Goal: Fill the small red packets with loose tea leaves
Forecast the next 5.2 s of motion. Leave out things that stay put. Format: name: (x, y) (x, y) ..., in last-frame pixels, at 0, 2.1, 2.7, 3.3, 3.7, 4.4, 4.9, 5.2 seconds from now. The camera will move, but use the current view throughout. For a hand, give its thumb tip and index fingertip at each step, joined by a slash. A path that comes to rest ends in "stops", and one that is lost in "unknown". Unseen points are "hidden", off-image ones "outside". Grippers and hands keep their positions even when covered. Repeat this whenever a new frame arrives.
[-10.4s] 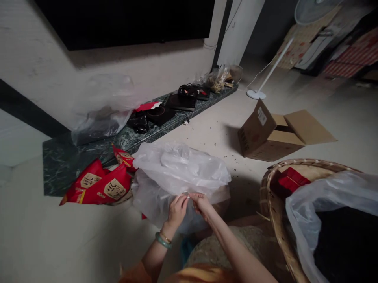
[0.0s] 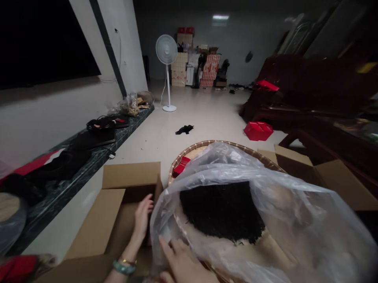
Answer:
open cardboard box: (121, 224) (162, 194) stops
clear plastic bag of tea leaves: (236, 212) (215, 207) (221, 205) (219, 205) (215, 203) (228, 197) stops
stack of red packets: (182, 165) hidden hidden hidden hidden (264, 233) (268, 214) (263, 227)
left hand: (149, 203)/(151, 199) (210, 274)/(219, 256) (177, 138)/(181, 140) (202, 154)/(196, 154) unknown
right hand: (164, 272)/(159, 239) (254, 218)/(242, 199) (266, 216)/(258, 207) (254, 218)/(246, 193) (254, 215)/(245, 191) (277, 246)/(269, 226) (277, 225)/(271, 209) (269, 239)/(269, 223)

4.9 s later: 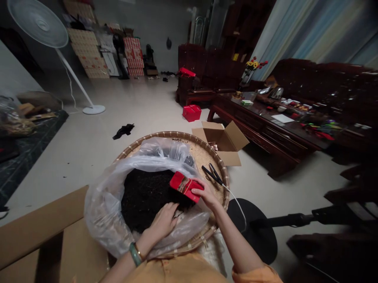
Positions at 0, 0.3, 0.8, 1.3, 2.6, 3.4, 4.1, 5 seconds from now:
stack of red packets: (187, 187) (183, 201) (181, 205) (177, 216) (172, 230) (182, 222) (176, 227) (176, 227)
left hand: (175, 218)/(180, 206) (168, 208)/(167, 213) (177, 209)/(179, 209) (164, 204)/(160, 204) (174, 217)/(174, 210) (175, 230)/(175, 221) (160, 201)/(161, 203) (169, 209)/(168, 208)
right hand: (193, 192)/(191, 181) (188, 206)/(189, 193) (184, 214)/(187, 199) (182, 224)/(180, 204) (177, 226)/(172, 216) unknown

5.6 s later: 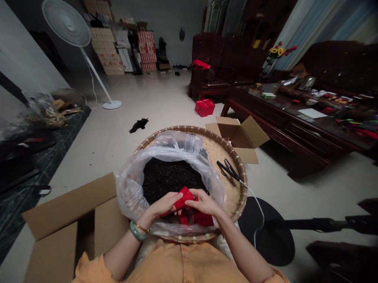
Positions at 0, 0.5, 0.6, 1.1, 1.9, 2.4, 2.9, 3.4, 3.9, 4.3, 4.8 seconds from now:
single red packet: (182, 199) (185, 201) (183, 202) (179, 201) (167, 195) (172, 190) (172, 190) (172, 191) (172, 192) (170, 193) (169, 194)
left hand: (184, 194)/(186, 208) (183, 214)/(186, 189) (182, 214)/(186, 190) (176, 208)/(180, 192) (169, 199)/(166, 187) (173, 194)/(170, 181) (174, 195)/(172, 180) (175, 196)/(172, 181) (175, 196)/(171, 183) (174, 196)/(170, 183) (171, 197)/(168, 184)
right hand: (184, 204)/(182, 204) (187, 195)/(183, 203) (186, 196)/(182, 205) (183, 192)/(175, 205) (187, 188)/(184, 178) (190, 187)/(184, 178) (185, 191)/(171, 177) (186, 192)/(176, 187) (182, 192)/(173, 188) (180, 192)/(171, 177) (177, 193)/(170, 188)

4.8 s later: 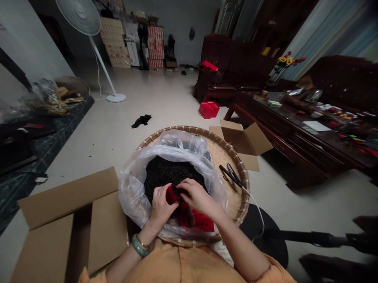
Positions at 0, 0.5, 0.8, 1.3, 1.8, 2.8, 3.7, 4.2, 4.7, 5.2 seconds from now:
single red packet: (172, 195) (172, 196) (171, 195) (181, 189) (186, 187) (185, 193) (181, 188) (177, 181) (177, 188) (180, 193)
left hand: (174, 198)/(172, 184) (176, 197)/(171, 184) (172, 198)/(170, 184) (186, 196)/(181, 178) (193, 187)/(192, 181) (188, 186)/(187, 184) (185, 193)/(185, 184) (177, 181)/(176, 169) (176, 184)/(180, 178) (179, 188)/(183, 188)
right hand: (182, 195)/(175, 190) (181, 194)/(175, 181) (174, 206)/(169, 192) (186, 189)/(183, 189) (196, 172)/(193, 178) (188, 183)/(189, 184) (190, 193)/(186, 180) (194, 187)/(191, 183) (196, 179)/(197, 175) (187, 178)/(187, 174)

